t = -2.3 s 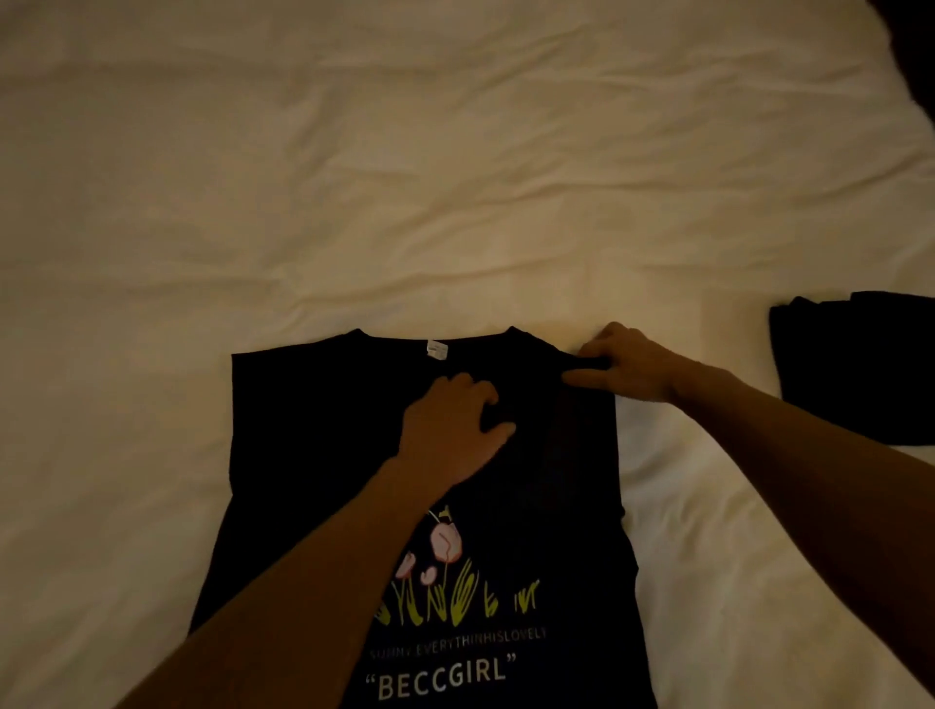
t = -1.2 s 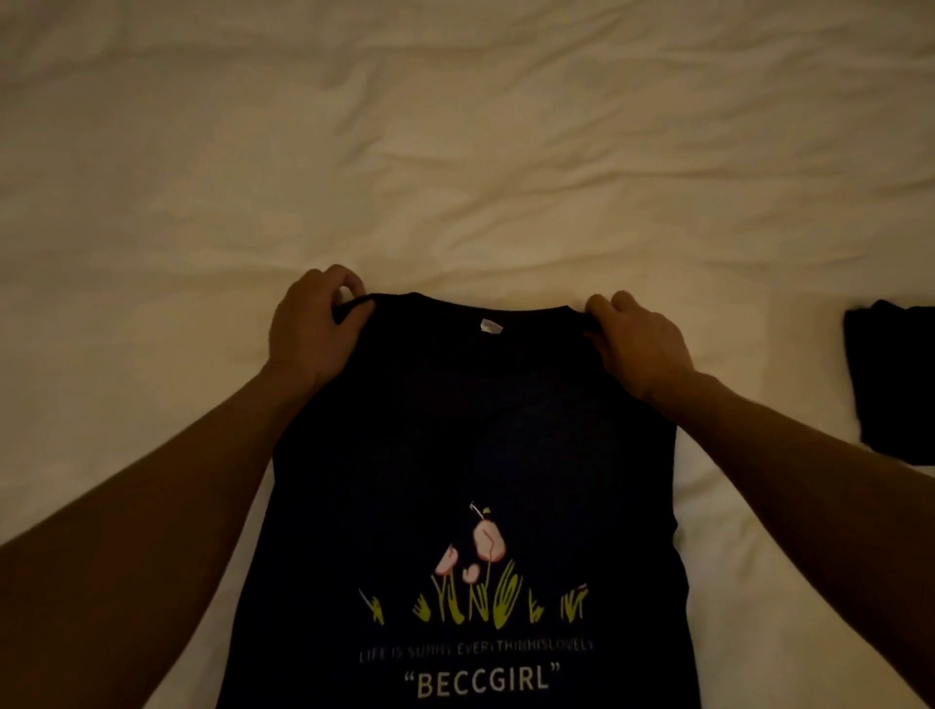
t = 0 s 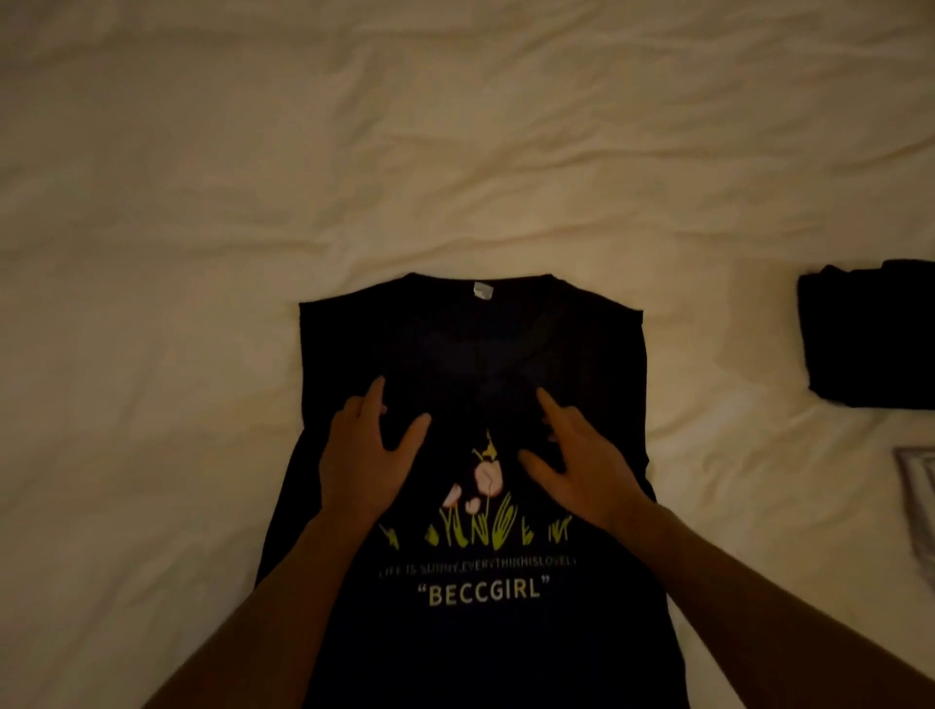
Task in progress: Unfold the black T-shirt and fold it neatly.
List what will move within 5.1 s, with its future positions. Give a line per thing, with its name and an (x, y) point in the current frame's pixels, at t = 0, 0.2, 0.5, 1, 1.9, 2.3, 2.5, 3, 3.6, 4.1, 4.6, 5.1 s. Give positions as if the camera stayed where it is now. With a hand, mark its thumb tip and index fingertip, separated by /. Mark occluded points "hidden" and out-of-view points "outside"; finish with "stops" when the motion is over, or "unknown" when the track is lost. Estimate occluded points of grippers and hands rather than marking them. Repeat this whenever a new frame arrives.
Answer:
black sleeveless T-shirt: (479, 556) (478, 583) (477, 588) (480, 607) outside (485, 698) (480, 662) (474, 605) (473, 519) (472, 500) stops
left hand: (423, 412)/(378, 377) (382, 451)/(355, 421) (331, 549)/(266, 529) outside outside outside outside (304, 490)/(298, 481) (340, 317)/(326, 327) (325, 291)/(326, 300) (319, 289)/(318, 301) (469, 399)/(456, 380)
right hand: (521, 448)/(540, 383) (526, 465)/(531, 446) (596, 570)/(611, 549) outside/(662, 708) outside outside outside (621, 503)/(632, 501) (616, 340)/(642, 345) (612, 316)/(629, 308) (639, 315)/(642, 298) (495, 391)/(501, 383)

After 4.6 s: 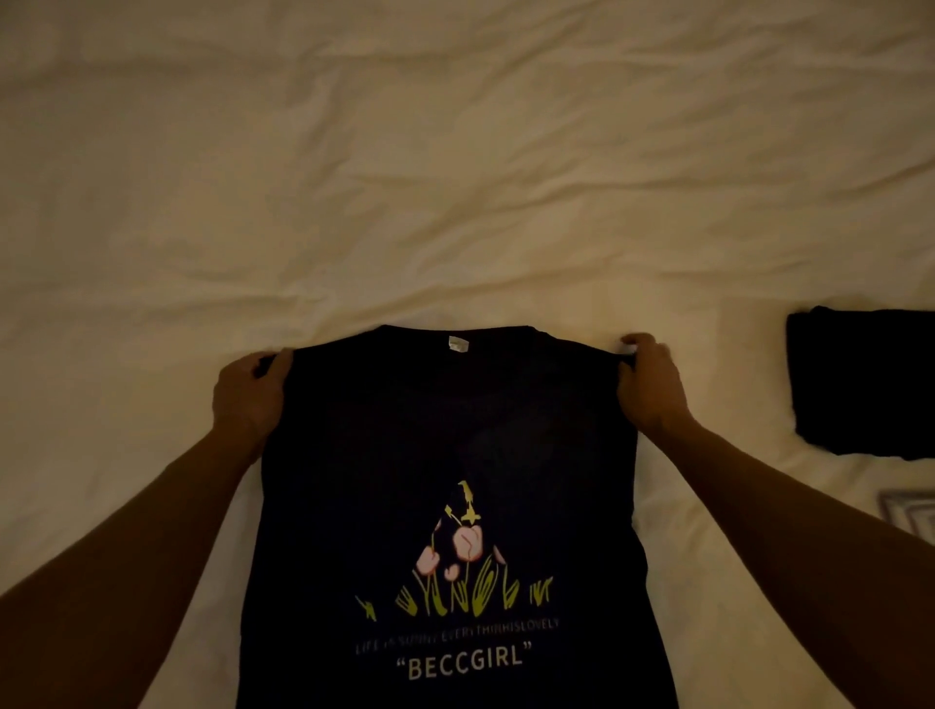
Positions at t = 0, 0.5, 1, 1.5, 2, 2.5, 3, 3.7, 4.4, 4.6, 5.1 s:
black sleeveless T-shirt: (456, 563) (459, 572) (457, 563) (455, 565) (460, 621) outside outside outside outside outside (456, 694)
left hand: (289, 347)/(290, 354) (448, 461)/(435, 437) (417, 407)/(399, 373) (343, 368)/(327, 364) (315, 396)/(303, 391) (320, 683)/(324, 662) outside/(324, 707) (288, 525)/(279, 549) (248, 512)/(251, 534) (247, 518)/(251, 527) (258, 452)/(236, 459)
right hand: (623, 362)/(627, 340) (475, 451)/(481, 439) (489, 411)/(495, 372) (579, 366)/(595, 357) (618, 377)/(624, 374) (624, 628)/(619, 610) (602, 687)/(588, 655) (626, 509)/(635, 531) (634, 511)/(629, 524) (629, 514)/(627, 520) (636, 455)/(643, 453)

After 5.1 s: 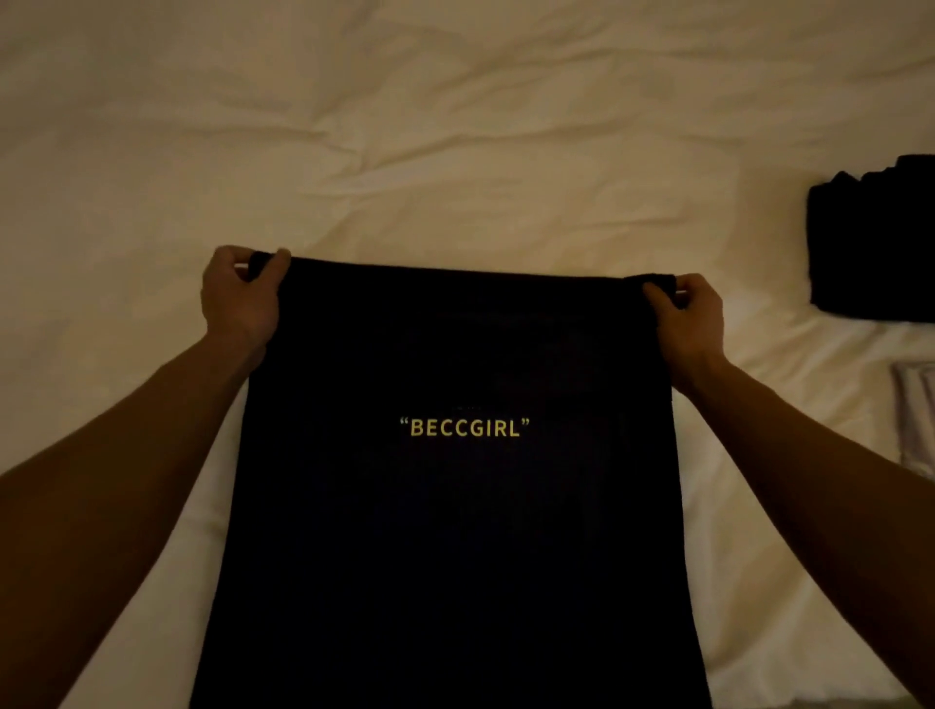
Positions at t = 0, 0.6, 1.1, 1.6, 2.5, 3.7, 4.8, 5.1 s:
black sleeveless T-shirt: (460, 490) (460, 459) (460, 453) (458, 444) (458, 476) (458, 486) (453, 544) (455, 542)
left hand: (287, 247)/(265, 259) (452, 380)/(432, 319) (319, 296)/(264, 270) (279, 259)/(280, 272) (306, 334)/(287, 342) (267, 285)/(270, 269) (285, 427)/(279, 438) (280, 449)/(277, 435)
right hand: (648, 281)/(655, 286) (506, 371)/(538, 317) (601, 299)/(650, 266) (630, 273)/(627, 283) (622, 351)/(631, 351) (661, 284)/(673, 275) (638, 442)/(657, 445) (656, 472)/(656, 471)

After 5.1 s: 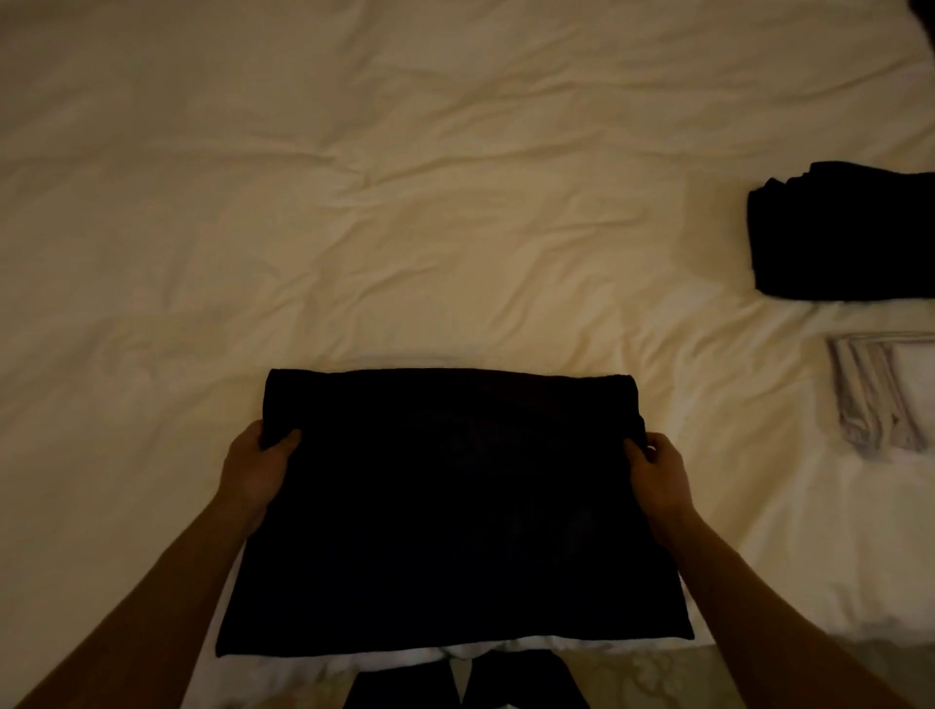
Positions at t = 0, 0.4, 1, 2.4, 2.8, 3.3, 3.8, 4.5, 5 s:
black sleeveless T-shirt: (454, 506) (454, 508) (455, 505) (463, 459) (461, 485) (461, 485) (464, 472) stops
left hand: (298, 430)/(294, 420) (306, 390)/(304, 405) (287, 365)/(284, 376) (280, 551)/(276, 547) (242, 576)/(245, 583) (252, 509)/(245, 516) (308, 432)/(306, 439) (333, 364)/(285, 331) (338, 359)/(331, 355)
right hand: (626, 438)/(626, 439) (601, 382)/(611, 404) (614, 381)/(623, 387) (640, 528)/(648, 524) (687, 565)/(683, 572) (680, 524)/(701, 533) (622, 421)/(628, 423) (585, 357)/(628, 323) (593, 364)/(604, 343)

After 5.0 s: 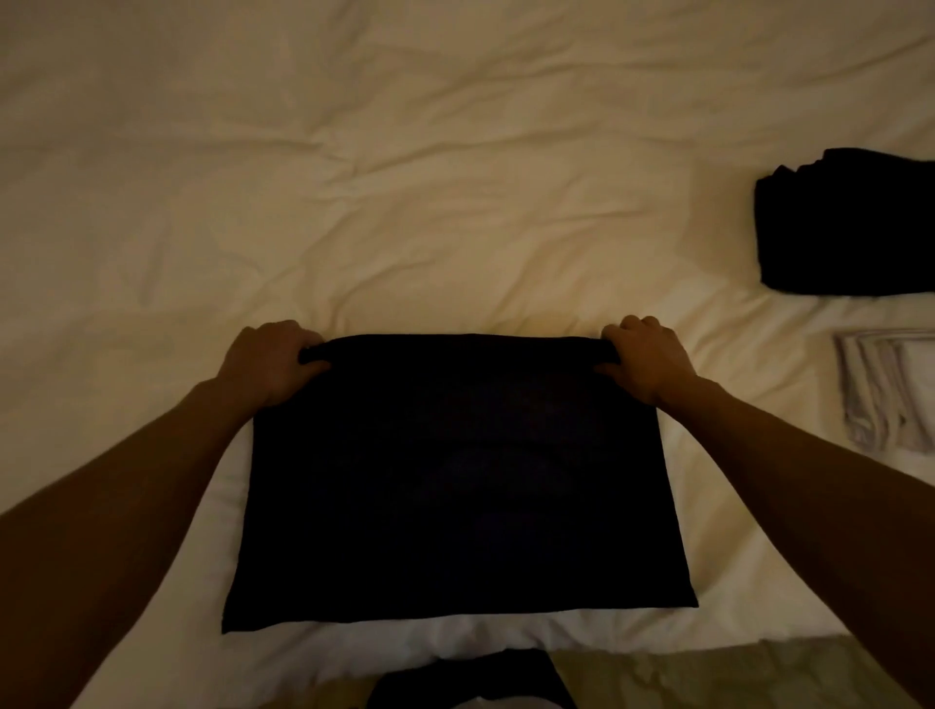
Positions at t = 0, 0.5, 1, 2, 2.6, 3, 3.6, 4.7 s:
black sleeveless T-shirt: (460, 475) (461, 520) (465, 546) (462, 540) stops
left hand: (328, 357)/(320, 352) (290, 436)/(294, 421) (281, 599)/(304, 557) (268, 500)/(250, 500) (242, 487)/(244, 487) (272, 479)/(267, 472) (253, 517)/(270, 533) (315, 514)/(290, 486)
right hand: (595, 362)/(606, 339) (636, 431)/(647, 417) (656, 562)/(656, 530) (639, 499)/(665, 495) (662, 490)/(659, 502) (656, 471)/(656, 482) (662, 509)/(651, 516) (631, 498)/(655, 467)

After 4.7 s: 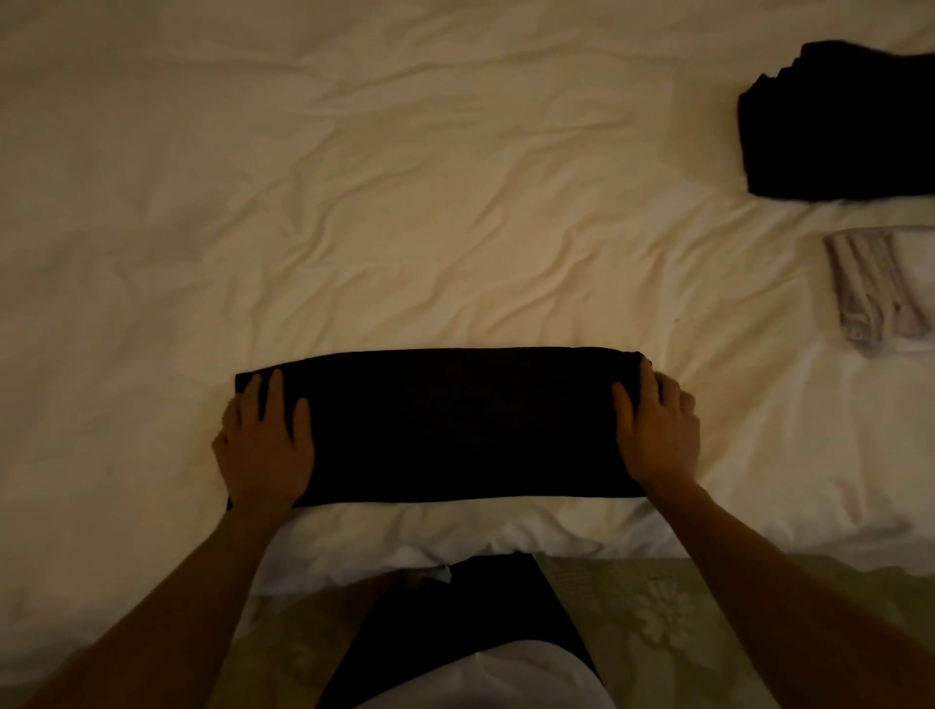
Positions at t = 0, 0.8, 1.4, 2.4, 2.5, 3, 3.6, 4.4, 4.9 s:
black sleeveless T-shirt: (450, 425) (447, 425) (427, 428) (329, 426) (324, 422) (337, 420) (333, 428) (333, 383) (351, 389)
left hand: (303, 404)/(279, 386) (485, 398)/(467, 355) (494, 432)/(476, 380) (267, 384)/(276, 394) (266, 390)/(268, 388) (263, 374)/(265, 399) (253, 400)/(277, 403) (290, 359)/(270, 314) (273, 335)/(267, 342)
right hand: (618, 387)/(643, 362) (630, 401)/(632, 403) (579, 368)/(586, 360) (270, 434)/(271, 408) (349, 391)/(365, 373) (408, 412)/(433, 415) (409, 424)/(421, 410) (386, 363)/(411, 323) (421, 359)/(447, 366)

